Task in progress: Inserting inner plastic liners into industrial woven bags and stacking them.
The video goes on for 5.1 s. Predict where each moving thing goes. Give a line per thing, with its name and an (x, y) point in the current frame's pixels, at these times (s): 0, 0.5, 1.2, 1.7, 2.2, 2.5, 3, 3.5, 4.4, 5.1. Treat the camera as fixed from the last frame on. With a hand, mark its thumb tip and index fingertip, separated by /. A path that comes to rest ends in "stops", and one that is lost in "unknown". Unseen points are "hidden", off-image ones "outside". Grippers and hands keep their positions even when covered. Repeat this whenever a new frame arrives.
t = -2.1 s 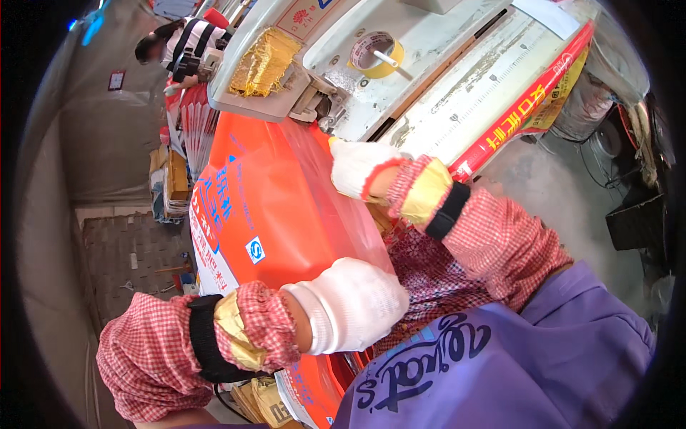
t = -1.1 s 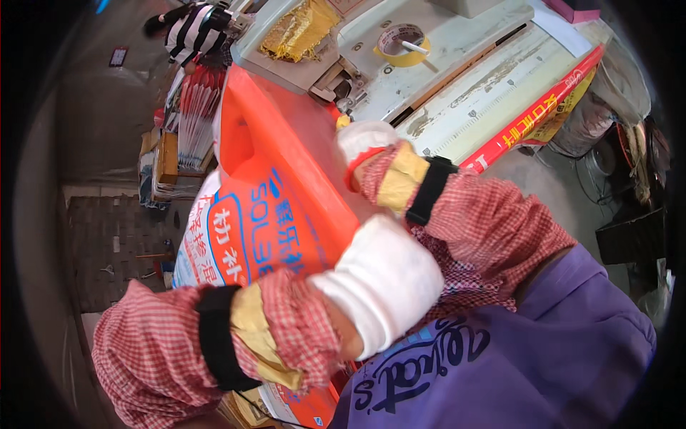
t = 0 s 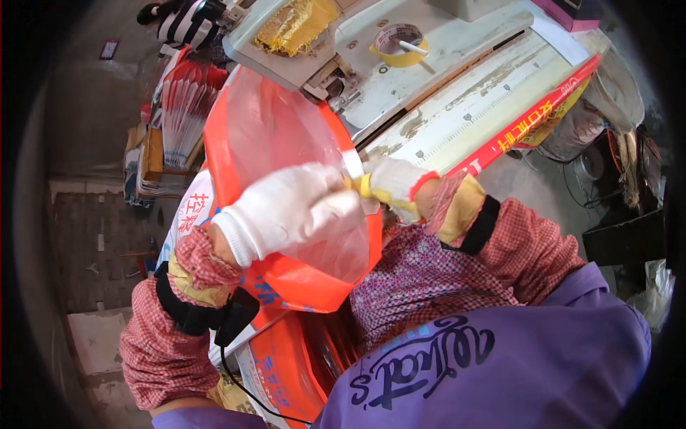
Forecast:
orange and white woven bag with clear liner: (252, 182) (213, 182) (161, 228) (148, 226) (191, 282) (206, 292) (214, 319) (225, 318) (223, 388) (214, 409)
left hand: (356, 202)/(345, 194) (360, 211)/(344, 200) (79, 244)/(62, 227) (197, 252)/(192, 249) (218, 314)/(218, 311) (225, 336)/(224, 334) (261, 359)/(238, 357) (304, 343)/(314, 335) (327, 419)/(319, 409) (309, 428)/(296, 415)
right hand: (355, 192)/(364, 189) (373, 172)/(372, 160) (297, 133)/(287, 130) (316, 184)/(308, 180) (201, 115)/(188, 105) (228, 126)/(228, 117) (313, 195)/(314, 189) (303, 211)/(290, 203) (294, 313)/(287, 295) (261, 201)/(249, 190)

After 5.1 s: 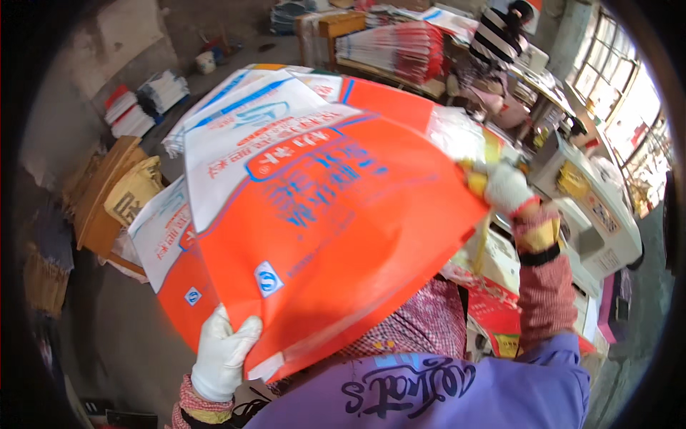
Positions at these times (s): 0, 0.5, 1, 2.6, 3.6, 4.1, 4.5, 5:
orange and white woven bag with clear liner: (311, 188) (187, 197) (201, 251) (248, 241) stops
orange and white woven bag with clear liner: (364, 97) (364, 97) (364, 97) (390, 117) (351, 108) (346, 130) (351, 169) (322, 185)
left hand: (258, 322)/(258, 294) (168, 286)/(176, 273) (249, 357)/(248, 366) (431, 201)/(429, 191) (411, 122)/(407, 125) (351, 265)/(352, 260) (467, 140)/(471, 133) (430, 101)/(434, 95)
right hand: (474, 179)/(469, 165) (363, 191)/(359, 174) (326, 232)/(329, 226) (482, 179)/(475, 182) (440, 169)/(443, 175) (420, 152)/(423, 150) (410, 152)/(420, 142) (393, 174)/(388, 148)

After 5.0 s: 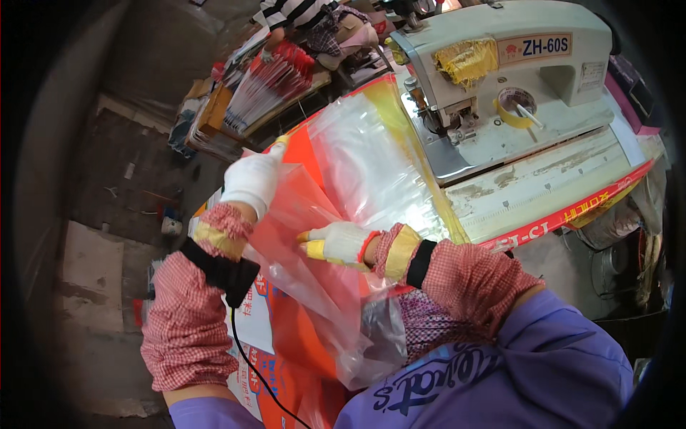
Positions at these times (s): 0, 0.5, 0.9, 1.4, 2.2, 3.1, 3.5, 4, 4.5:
orange and white woven bag with clear liner: (284, 306) (283, 269) (289, 264) (299, 275) (373, 268) (349, 197) (328, 145) (337, 144) (301, 183)
left hand: (275, 167)/(276, 153) (256, 46)/(249, 48) (277, 51)/(269, 56) (282, 50)/(280, 47) (409, 119)/(410, 116) (374, 76)/(374, 75) (459, 213)/(487, 202) (462, 199)/(438, 198) (373, 339)/(363, 331)
right hand: (308, 263)/(288, 244) (414, 352)/(407, 343) (422, 219)/(432, 196) (386, 243)/(393, 231) (508, 269)/(501, 254) (420, 156)/(424, 138) (434, 168)/(427, 161) (440, 163)/(438, 156) (419, 169)/(422, 169)

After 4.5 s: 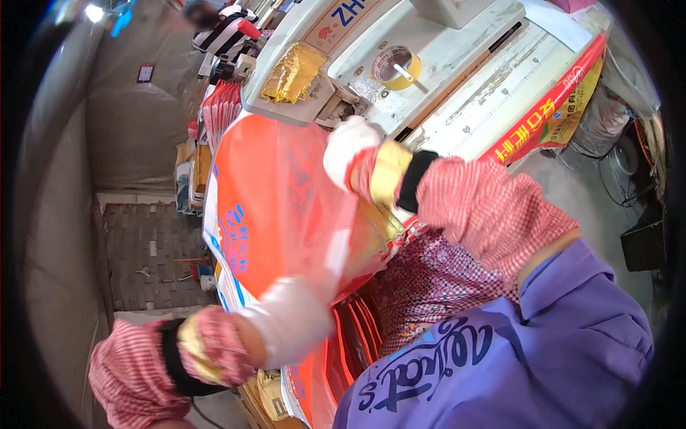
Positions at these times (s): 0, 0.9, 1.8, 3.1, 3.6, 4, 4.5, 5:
orange and white woven bag with clear liner: (268, 214) (285, 226) (296, 209) (284, 214) (274, 214) (314, 237) (277, 204) (259, 204)
left hand: (306, 334)/(298, 329) (379, 343)/(378, 341) (425, 316)/(411, 310) (426, 300)/(424, 292) (361, 324)/(356, 317) (368, 193)/(364, 182) (350, 202)/(347, 199) (376, 214)/(370, 197)
right hand: (345, 167)/(350, 165) (352, 172)/(358, 171) (364, 148)/(372, 167) (352, 148)/(361, 150) (383, 189)/(390, 188) (385, 181)/(385, 174) (382, 176)/(388, 175) (384, 183)/(388, 169)

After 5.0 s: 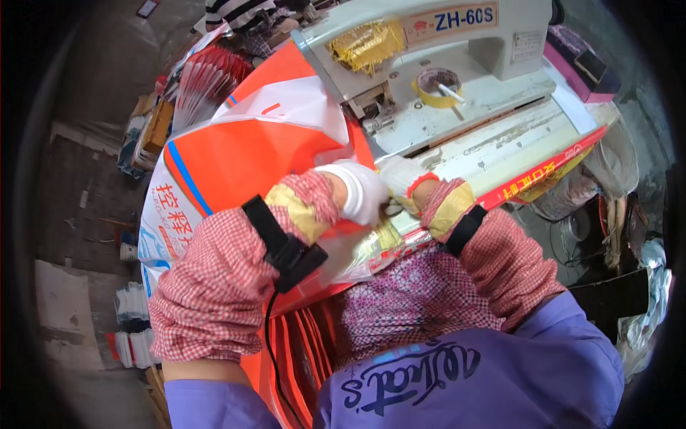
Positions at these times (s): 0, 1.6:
orange and white woven bag with clear liner: (236, 177) (214, 203)
left hand: (372, 221)/(365, 203) (178, 267)/(177, 266)
right hand: (375, 192)/(381, 180) (315, 282)/(312, 279)

